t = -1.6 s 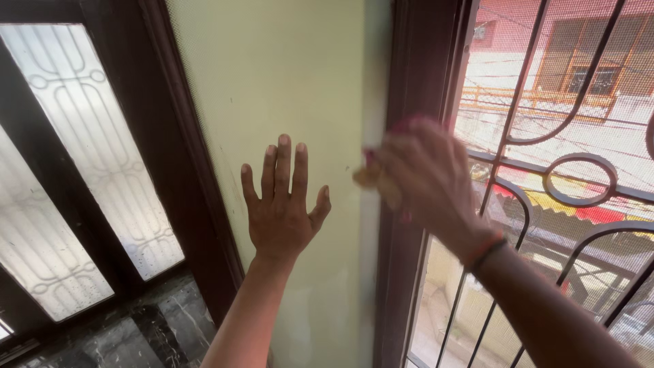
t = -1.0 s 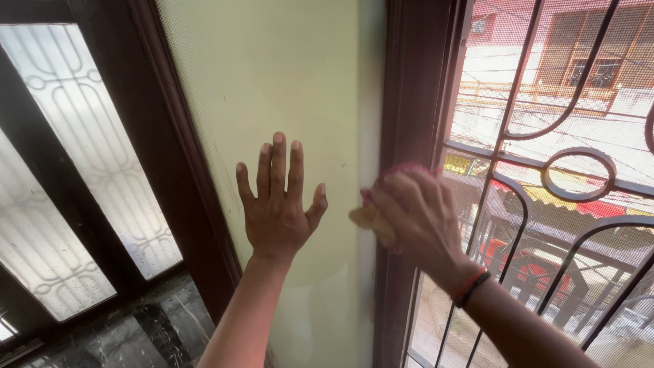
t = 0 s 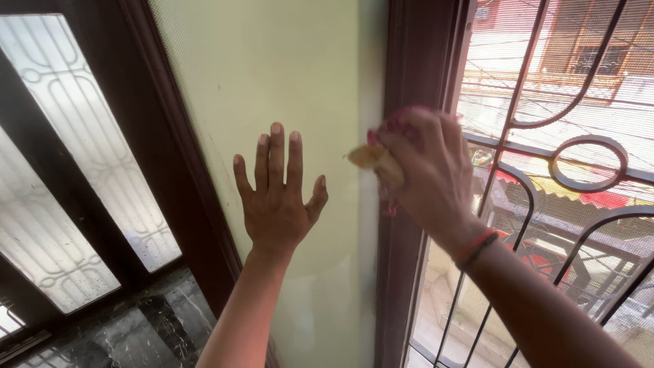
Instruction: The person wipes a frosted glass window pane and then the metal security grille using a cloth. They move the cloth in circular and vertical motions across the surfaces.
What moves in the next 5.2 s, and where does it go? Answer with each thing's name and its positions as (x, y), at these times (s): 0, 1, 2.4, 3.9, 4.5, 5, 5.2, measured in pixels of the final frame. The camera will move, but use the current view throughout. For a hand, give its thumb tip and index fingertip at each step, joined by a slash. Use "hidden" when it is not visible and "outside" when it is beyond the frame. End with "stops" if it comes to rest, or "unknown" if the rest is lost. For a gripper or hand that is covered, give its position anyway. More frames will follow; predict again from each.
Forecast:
pink and yellow cloth: (396, 151) (397, 181) (421, 143) (413, 152) (425, 138) (427, 135) (406, 185)
right hand: (373, 164)/(379, 136) (367, 189)/(372, 169) (394, 149)/(412, 116) (392, 160)/(409, 117) (413, 149)/(436, 101) (412, 149)/(435, 100) (377, 195)/(397, 161)

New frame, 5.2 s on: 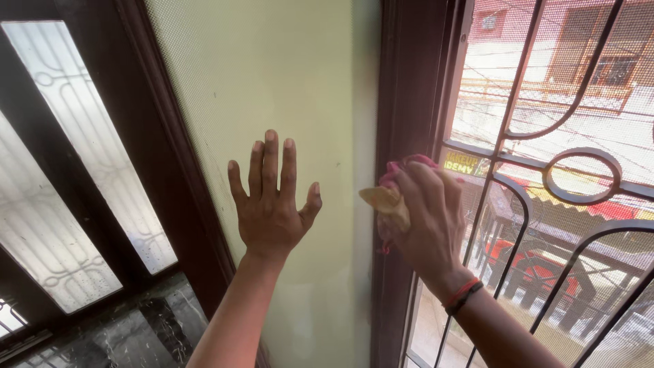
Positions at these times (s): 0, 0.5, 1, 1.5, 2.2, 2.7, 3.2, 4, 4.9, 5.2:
pink and yellow cloth: (401, 194) (385, 205) (379, 182) (381, 176) (382, 204) (380, 201) (388, 176) (386, 185) (408, 144) (390, 192)
right hand: (373, 204)/(392, 171) (355, 218)/(361, 188) (354, 193)/(355, 162) (355, 190)/(355, 159) (351, 221)/(354, 188) (355, 218)/(358, 188) (353, 184)/(368, 157) (362, 200)/(369, 169) (385, 150)/(407, 119) (360, 199)/(371, 172)

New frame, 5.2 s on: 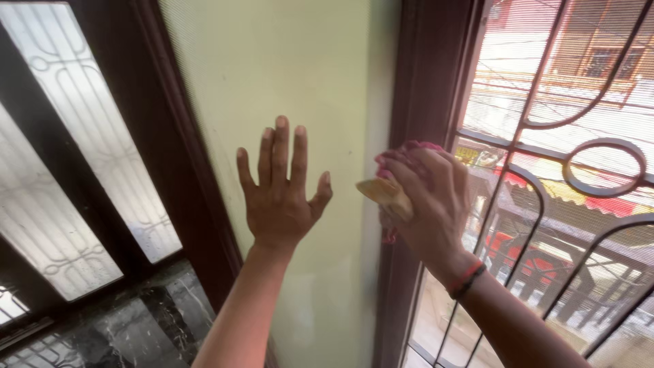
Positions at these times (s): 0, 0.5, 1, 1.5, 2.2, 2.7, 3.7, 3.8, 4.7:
pink and yellow cloth: (403, 182) (454, 124) (429, 121) (394, 133) (389, 145) (417, 158) (430, 113) (418, 147) (424, 143)
right hand: (371, 190)/(383, 162) (427, 130)/(450, 94) (408, 135)/(428, 106) (382, 156)/(383, 120) (374, 170)/(376, 130) (391, 175)/(410, 144) (412, 120)/(432, 78) (402, 160)/(413, 129) (404, 153)/(413, 124)

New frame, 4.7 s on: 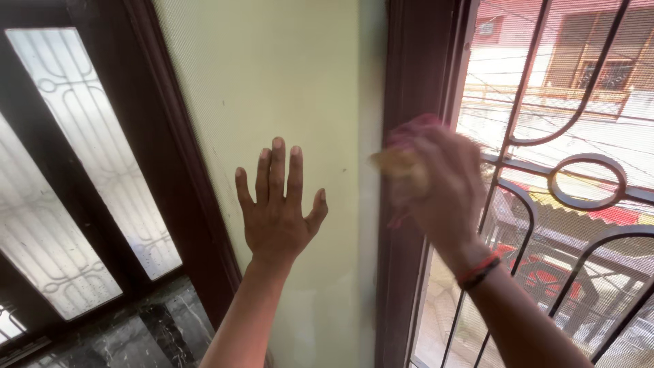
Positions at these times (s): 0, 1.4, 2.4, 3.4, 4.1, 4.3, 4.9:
pink and yellow cloth: (414, 162) (378, 223) (406, 152) (395, 179) (392, 207) (434, 200) (426, 198)
right hand: (396, 170)/(402, 144) (365, 232)/(360, 209) (384, 169)/(436, 120) (374, 193)/(381, 168) (374, 219)/(380, 197) (421, 190)/(428, 175) (415, 184)/(431, 167)

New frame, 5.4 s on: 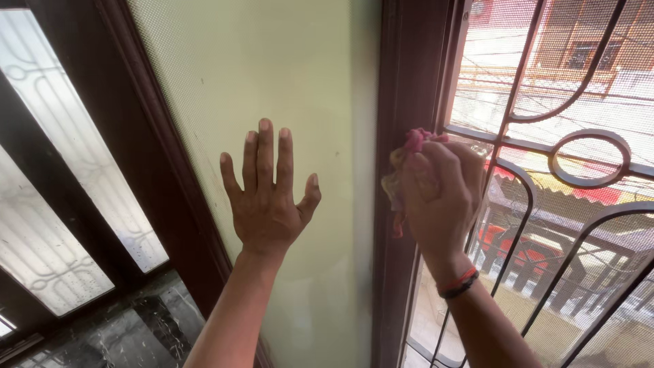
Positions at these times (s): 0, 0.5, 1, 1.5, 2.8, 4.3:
pink and yellow cloth: (415, 170) (390, 179) (385, 200) (382, 183) (392, 185) (372, 158)
right hand: (406, 155)/(420, 145) (376, 181)/(387, 167) (364, 206)/(380, 183) (367, 192)/(378, 169) (369, 191)/(383, 168) (361, 160)/(365, 141)

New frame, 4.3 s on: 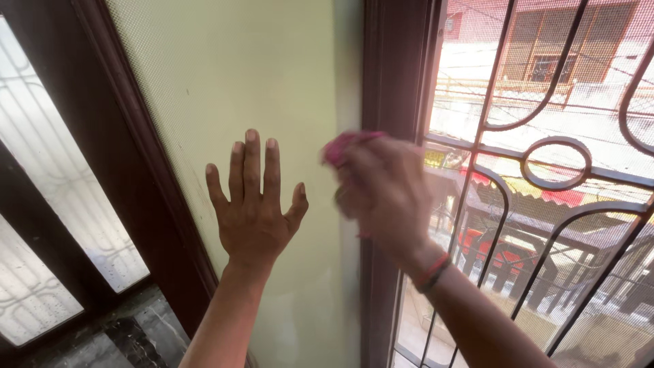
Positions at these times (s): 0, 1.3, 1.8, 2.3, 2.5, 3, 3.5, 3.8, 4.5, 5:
pink and yellow cloth: (358, 168) (384, 165) (372, 165) (354, 135) (333, 172) (324, 194) (388, 131) (383, 202) (380, 188) (380, 211)
left hand: (297, 181)/(271, 143) (297, 181)/(272, 142) (295, 181)/(269, 141) (283, 179)/(272, 142) (282, 179)/(272, 142) (284, 179)/(273, 142) (285, 180)/(275, 144) (287, 182)/(275, 141) (282, 182)/(271, 142) (282, 183)/(268, 144)
right hand: (347, 171)/(350, 152) (365, 167)/(367, 149) (355, 179)/(358, 157) (335, 166)/(333, 131) (318, 189)/(309, 163) (312, 211)/(300, 186) (375, 137)/(384, 118) (363, 209)/(373, 188) (361, 193)/(371, 172) (363, 220)/(369, 201)

